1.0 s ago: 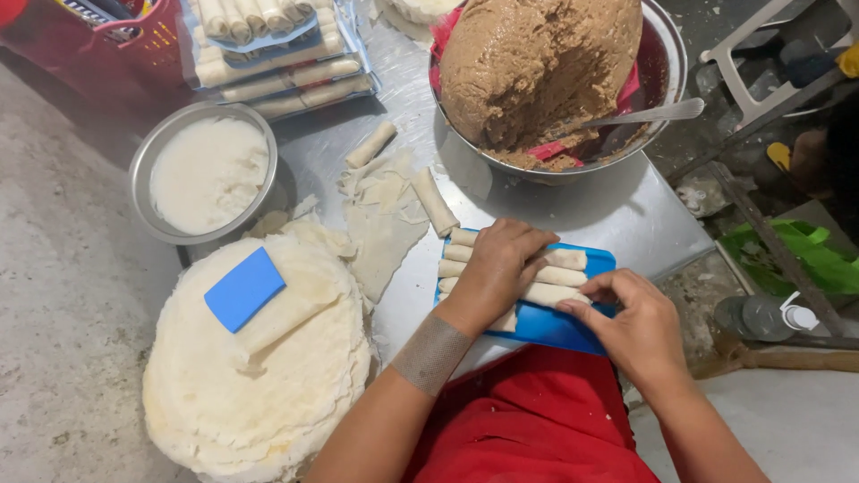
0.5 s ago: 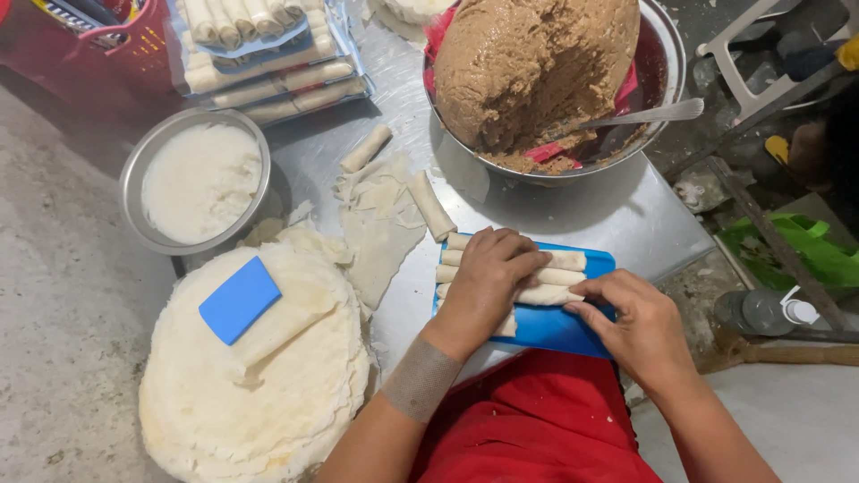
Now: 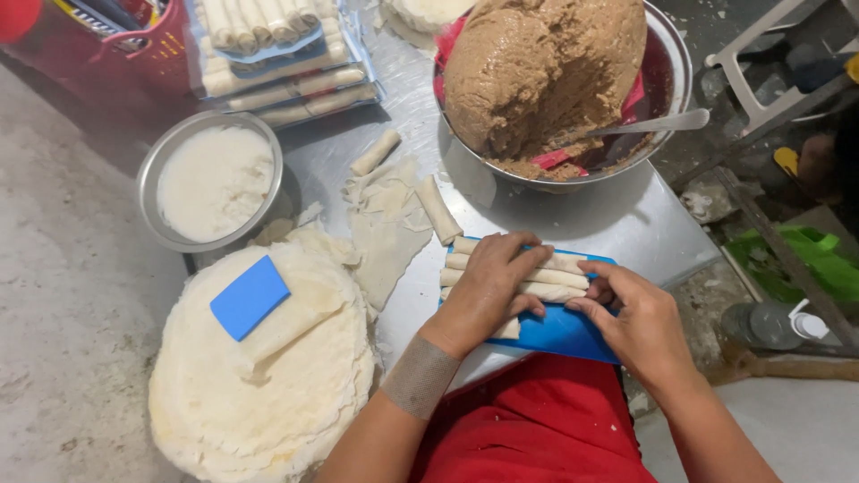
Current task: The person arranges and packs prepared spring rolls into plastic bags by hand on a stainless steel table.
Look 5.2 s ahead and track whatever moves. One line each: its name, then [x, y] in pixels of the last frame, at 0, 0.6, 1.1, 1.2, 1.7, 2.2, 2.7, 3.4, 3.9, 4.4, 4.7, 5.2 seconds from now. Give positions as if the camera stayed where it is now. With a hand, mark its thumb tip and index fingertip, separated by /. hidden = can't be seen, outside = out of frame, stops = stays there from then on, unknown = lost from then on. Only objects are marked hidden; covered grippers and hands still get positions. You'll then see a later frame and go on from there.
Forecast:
spring roll: [374, 152] [375, 145] [504, 244] [529, 266] [583, 240] [570, 231] [571, 232] [542, 260] [588, 272] [532, 308] [527, 312] [524, 312]
spring roll: [438, 211] [438, 211] [438, 211] [438, 211] [429, 189] [430, 224] [412, 219] [441, 222] [464, 229] [525, 283] [525, 295] [529, 290]
torn wrapper scrap: hidden hidden [478, 276] [509, 306] [534, 246] [516, 237] hidden hidden hidden hidden hidden hidden
left hand: [547, 309]/[550, 255] [355, 165]/[362, 147] [452, 257]/[490, 228] [508, 274]/[518, 242] [434, 206]/[416, 178] [438, 246]/[441, 217] [423, 238]/[424, 219] [374, 219]/[370, 194] [459, 233]/[469, 219] [515, 324]/[508, 276] [517, 324]/[515, 296] [517, 317]/[516, 297]
right hand: [575, 302]/[582, 265] [592, 283]/[597, 243] [544, 297]/[551, 230] [548, 277]/[536, 260] [606, 254]/[598, 230] [591, 241]/[584, 218] [597, 242]/[592, 219] [571, 259]/[563, 242] [618, 273]/[609, 257] [557, 308]/[554, 291] [542, 326]/[544, 299] [548, 317]/[548, 284]

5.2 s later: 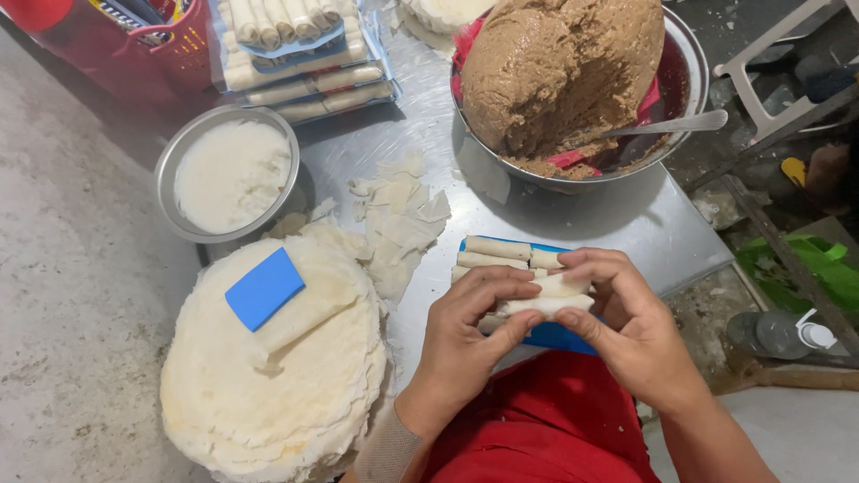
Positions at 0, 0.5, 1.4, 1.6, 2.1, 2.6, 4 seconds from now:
spring roll: [546, 307] [555, 300] [573, 331] [572, 331] [567, 327] [569, 325] hidden
spring roll: [550, 286] [534, 283] [566, 311] [566, 311] [566, 311] [566, 311] hidden
blue plastic tray of spring rolls: [538, 295] [538, 295] [543, 302] [542, 301] [542, 301] [539, 301] [481, 252]
left hand: [538, 313]/[537, 293] [554, 346]/[554, 277] [533, 282]/[550, 255] [530, 281]/[550, 253] [524, 281]/[546, 253] [564, 304]/[541, 252] [432, 355]/[442, 329]
right hand: [567, 314]/[567, 282] [576, 295]/[562, 286] [588, 343]/[585, 311] [578, 342]/[588, 307] [581, 341]/[583, 323] [594, 335]/[588, 305] [436, 261]/[448, 201]

